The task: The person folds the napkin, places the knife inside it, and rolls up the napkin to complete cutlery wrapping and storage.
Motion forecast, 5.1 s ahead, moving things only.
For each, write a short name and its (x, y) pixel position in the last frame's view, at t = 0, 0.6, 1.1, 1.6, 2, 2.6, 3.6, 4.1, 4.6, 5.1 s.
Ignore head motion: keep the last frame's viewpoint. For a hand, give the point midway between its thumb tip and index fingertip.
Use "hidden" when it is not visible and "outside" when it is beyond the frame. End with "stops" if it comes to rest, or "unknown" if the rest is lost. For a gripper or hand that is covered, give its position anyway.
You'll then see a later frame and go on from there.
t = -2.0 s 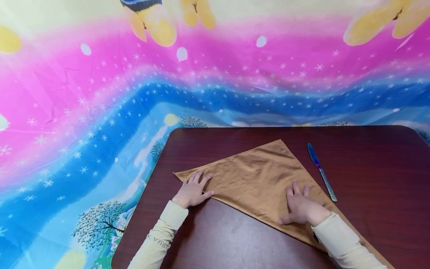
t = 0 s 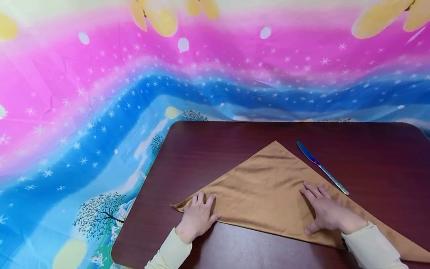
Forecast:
iridescent table knife: (321, 167) (324, 168) (324, 168) (323, 168) (324, 167) (324, 165) (325, 164) (321, 166) (317, 168) (309, 172)
left hand: (220, 207) (216, 208) (217, 209) (217, 209) (217, 209) (217, 209) (212, 206) stops
right hand: (306, 213) (327, 176) (332, 174) (329, 174) (329, 174) (329, 171) (330, 170) (326, 171) (324, 173) (317, 178)

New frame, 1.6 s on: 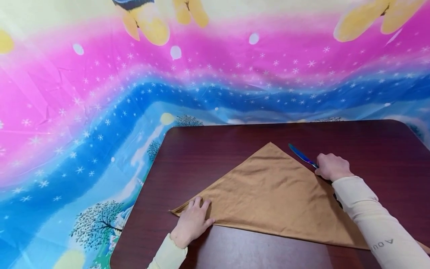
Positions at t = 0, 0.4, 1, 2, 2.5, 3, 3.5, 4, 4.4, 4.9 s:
iridescent table knife: (316, 166) (317, 165) (317, 163) (317, 163) (314, 164) (310, 166) (303, 170) (296, 178) (292, 184) (286, 193)
right hand: (322, 172) (322, 172) (322, 169) (323, 168) (319, 169) (317, 171) (311, 176) (306, 183) (303, 189) (297, 196)

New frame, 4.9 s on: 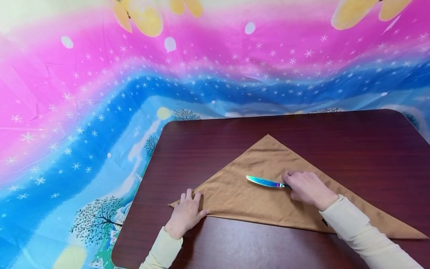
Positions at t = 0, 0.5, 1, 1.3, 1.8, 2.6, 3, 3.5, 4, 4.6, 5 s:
golden-brown cloth napkin: (270, 187) (270, 187) (270, 187) (270, 187) (270, 187) (270, 187) (270, 187) (270, 187) (270, 186) (265, 178) (264, 177)
iridescent table knife: (284, 185) (281, 193) (278, 200) (278, 205) (278, 211) (278, 214) (278, 215) (276, 201) stops
left hand: (207, 204) (208, 203) (207, 203) (207, 203) (207, 203) (207, 204) (207, 203) (212, 203) (213, 204) (205, 195) (194, 193)
right hand: (295, 188) (293, 195) (291, 202) (290, 206) (289, 211) (288, 215) (287, 215) (298, 211) (329, 208) (321, 198) (319, 196)

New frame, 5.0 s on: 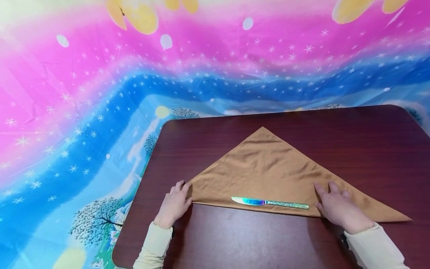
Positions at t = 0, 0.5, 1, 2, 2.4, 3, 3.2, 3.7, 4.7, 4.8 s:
left hand: (194, 193) (174, 195) (175, 199) (179, 190) (183, 186) (186, 185) (187, 183) (196, 178) (227, 178) (231, 178)

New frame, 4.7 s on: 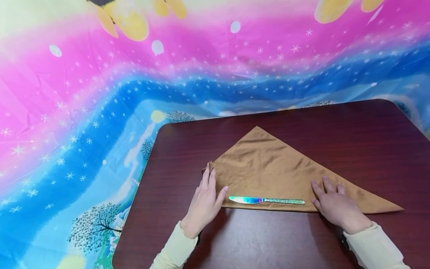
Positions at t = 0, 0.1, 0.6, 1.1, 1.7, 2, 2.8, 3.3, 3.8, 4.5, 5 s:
left hand: (223, 177) (226, 178) (242, 176) (260, 179) (280, 185) (286, 189) (296, 206) (300, 215) (301, 221) (301, 226) (303, 225)

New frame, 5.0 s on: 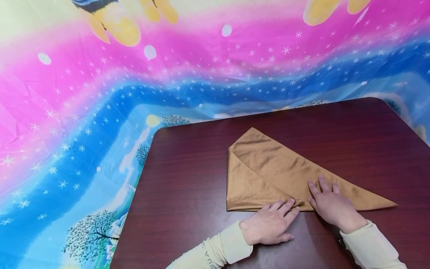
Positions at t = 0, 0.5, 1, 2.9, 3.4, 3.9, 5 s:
left hand: (299, 224) (280, 217) (250, 214) (247, 218) (248, 218) unknown
right hand: (312, 191) (313, 192) (321, 194) unknown

